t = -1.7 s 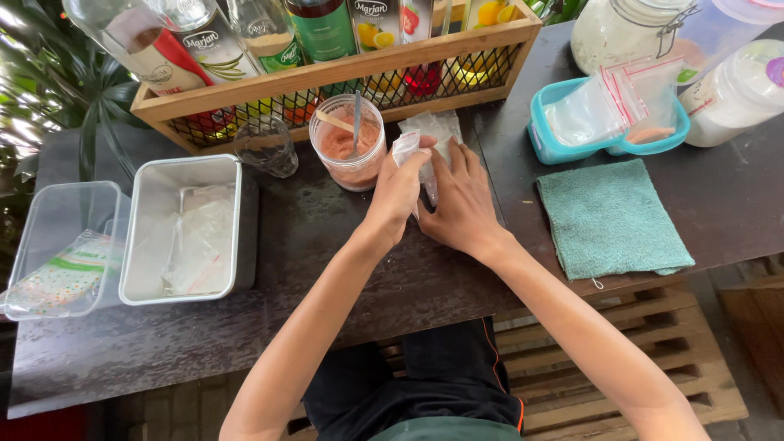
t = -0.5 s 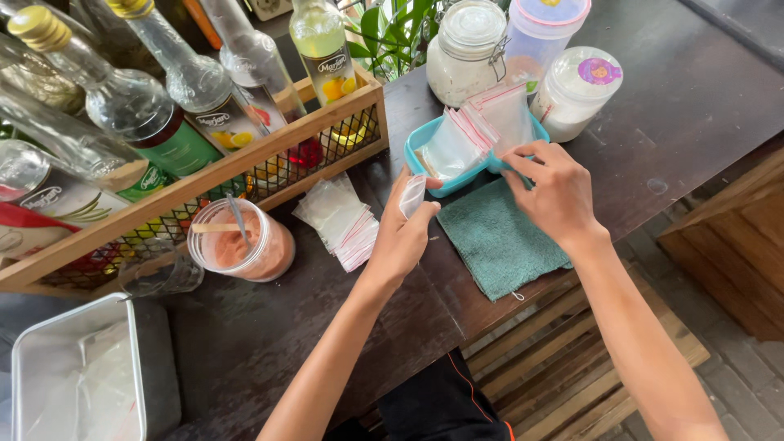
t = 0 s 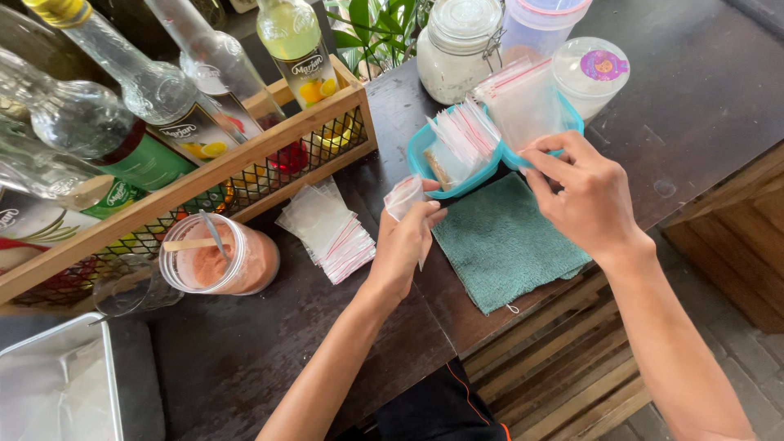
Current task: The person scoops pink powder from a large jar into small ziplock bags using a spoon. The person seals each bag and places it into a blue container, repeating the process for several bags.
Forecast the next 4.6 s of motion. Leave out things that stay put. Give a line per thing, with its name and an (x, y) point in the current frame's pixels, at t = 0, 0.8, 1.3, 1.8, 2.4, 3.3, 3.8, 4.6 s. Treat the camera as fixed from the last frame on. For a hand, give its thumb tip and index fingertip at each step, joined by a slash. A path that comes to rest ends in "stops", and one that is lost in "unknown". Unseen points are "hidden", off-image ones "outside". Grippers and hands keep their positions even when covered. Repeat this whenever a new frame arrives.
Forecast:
blue container of filled bags: (537, 123) (576, 174) (401, 194) (384, 181) stops
small ziplock bag with pink powder: (405, 200) (402, 187) (291, 270) (283, 314) (305, 293) (248, 304) (263, 309) (249, 309)
left hand: (434, 203)/(437, 185) (426, 186)/(435, 165) (311, 260)/(322, 241) (304, 318)/(287, 276) (270, 296)/(320, 242) (258, 322)/(257, 310) (244, 308)/(240, 296) (217, 305)/(217, 296)
right hand: (533, 164)/(523, 157) (567, 215)/(561, 203) (411, 236)/(398, 233) (383, 220)/(375, 218) (330, 287)/(319, 270) (263, 296)/(259, 292) (262, 302)/(260, 296) (264, 279)/(264, 279)

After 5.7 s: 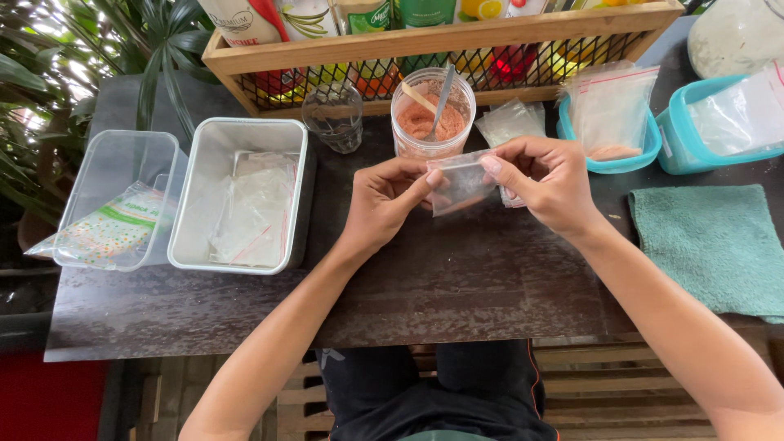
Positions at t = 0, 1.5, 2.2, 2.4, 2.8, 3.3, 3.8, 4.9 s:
small ziplock bag with pink powder: (462, 184) (472, 189) (470, 201) (466, 207) (454, 194) (444, 208) (452, 196) (459, 198)
left hand: (444, 175)/(442, 167) (456, 206)/(451, 175) (454, 199)/(451, 190) (457, 199)/(453, 191) (437, 187)/(434, 180) (459, 209)/(456, 193) (447, 191)/(448, 179) (440, 189)/(439, 181)
right hand: (487, 163)/(486, 163) (484, 180)/(485, 176) (469, 198)/(474, 176) (463, 201)/(468, 197) (482, 180)/(482, 182) (472, 194)/(471, 200) (479, 181)/(477, 183) (483, 182)/(488, 187)

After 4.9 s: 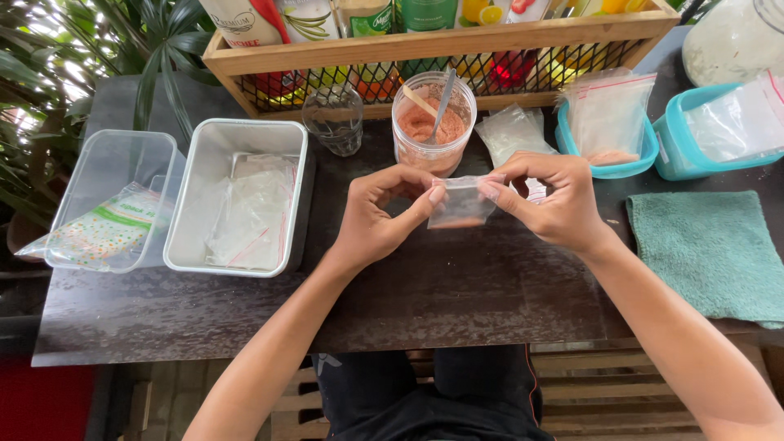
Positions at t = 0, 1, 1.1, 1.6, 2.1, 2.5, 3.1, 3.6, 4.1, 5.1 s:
small ziplock bag with pink powder: (461, 202) (458, 197) (457, 194) (467, 209) (458, 194) (463, 202) (472, 203) (472, 241) (482, 223) (479, 191)
left hand: (442, 192)/(441, 184) (449, 194)/(449, 185) (446, 191)/(447, 182) (454, 205)/(455, 196) (450, 207)/(446, 193) (464, 222)/(463, 214) (431, 178)/(428, 156) (471, 269)/(467, 214) (466, 244)/(470, 239) (456, 208)/(454, 191)
right hand: (485, 186)/(490, 191) (477, 186)/(480, 190) (477, 185)/(480, 190) (467, 198)/(469, 198) (481, 188)/(482, 193) (487, 188)/(488, 191) (472, 201)/(474, 182) (481, 185)/(482, 182) (486, 190)/(481, 183) (485, 179)/(486, 173)

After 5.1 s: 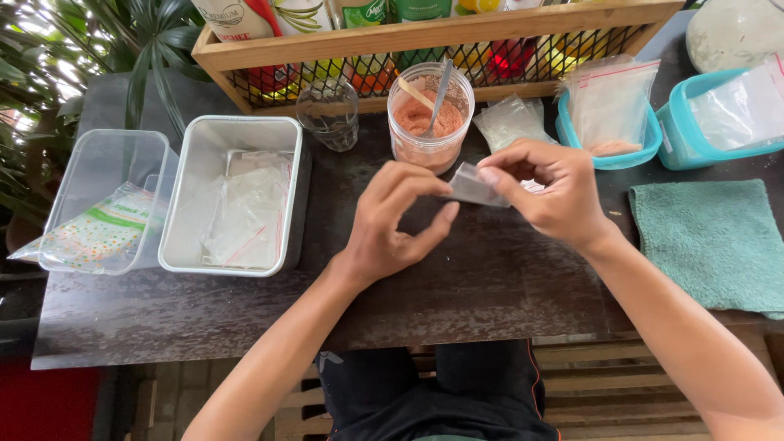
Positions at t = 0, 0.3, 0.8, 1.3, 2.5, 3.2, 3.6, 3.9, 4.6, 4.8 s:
small ziplock bag with pink powder: (478, 186) (480, 202) (458, 198) (464, 208) (451, 191) (477, 183) (477, 187) (468, 206) (476, 192) (478, 196)
left hand: (455, 204)/(452, 187) (485, 244)/(472, 190) (426, 191)/(448, 177) (453, 195)/(457, 178) (453, 186)/(452, 174) (434, 176)/(434, 155) (438, 181)/(435, 159) (451, 192)/(442, 159) (468, 212)/(464, 198) (466, 213)/(464, 202)
right hand: (484, 173)/(485, 167) (487, 184)/(486, 166) (488, 170)/(487, 139) (465, 193)/(468, 188) (478, 176)/(478, 179) (472, 193)/(475, 183) (484, 182)/(489, 173) (461, 199)/(461, 191) (485, 184)/(485, 183) (502, 180)/(497, 177)

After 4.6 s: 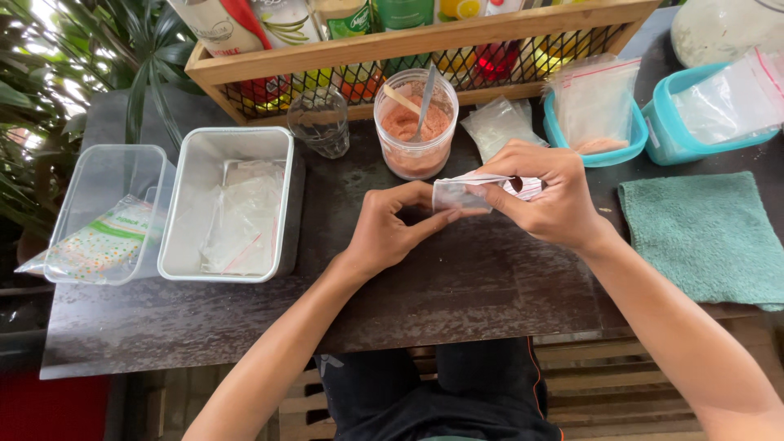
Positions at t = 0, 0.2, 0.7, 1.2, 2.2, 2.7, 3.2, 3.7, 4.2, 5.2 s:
small ziplock bag with pink powder: (462, 195) (465, 198) (594, 143) (656, 105) (614, 118) (618, 99) (602, 105) (598, 116) stops
small empty ziplock bag: hidden hidden hidden hidden hidden hidden hidden (502, 163) (465, 194) (410, 230)
left hand: (456, 215)/(452, 201) (454, 215)/(452, 205) (557, 166)/(557, 157) (604, 129)/(607, 114) (632, 139)/(605, 114) (634, 182)/(634, 146) (506, 185)/(520, 145) (494, 176)/(502, 165) (464, 197)/(465, 185) (413, 214)/(406, 192)
right hand: (470, 187)/(470, 185) (487, 182)/(480, 180) (633, 121)/(620, 120) (713, 81)/(700, 83) (630, 98)/(625, 82) (637, 115)/(628, 103) (594, 137)/(585, 119) (612, 134)/(593, 120) (495, 194)/(488, 183) (433, 203)/(427, 196)

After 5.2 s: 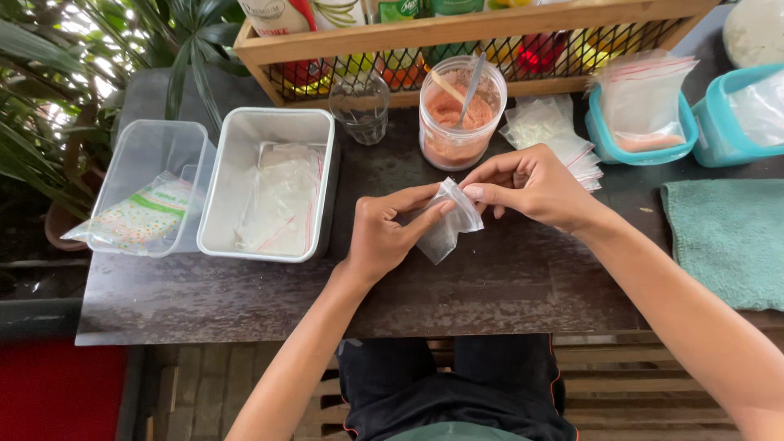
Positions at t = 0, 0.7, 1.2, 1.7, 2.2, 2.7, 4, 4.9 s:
small empty ziplock bag: (447, 220) (453, 219) (447, 219) (448, 214) (423, 194) (412, 185) (410, 179) (406, 182)
metal spoon: (470, 91) (470, 91) (470, 91) (470, 91) (470, 91) (465, 97) (456, 101) (472, 70)
left hand: (453, 203)/(446, 181) (480, 239)/(457, 179) (469, 232)/(460, 184) (474, 228)/(459, 177) (458, 205)/(422, 160) (447, 193)/(411, 152) (443, 186)/(407, 146) (441, 189)/(404, 148)
right hand: (472, 194)/(464, 187) (462, 200)/(454, 195) (457, 221)/(448, 200) (457, 225)/(450, 199) (522, 95)/(517, 89) (470, 64)/(471, 53) (460, 76)/(461, 82) (490, 25)/(492, 53)

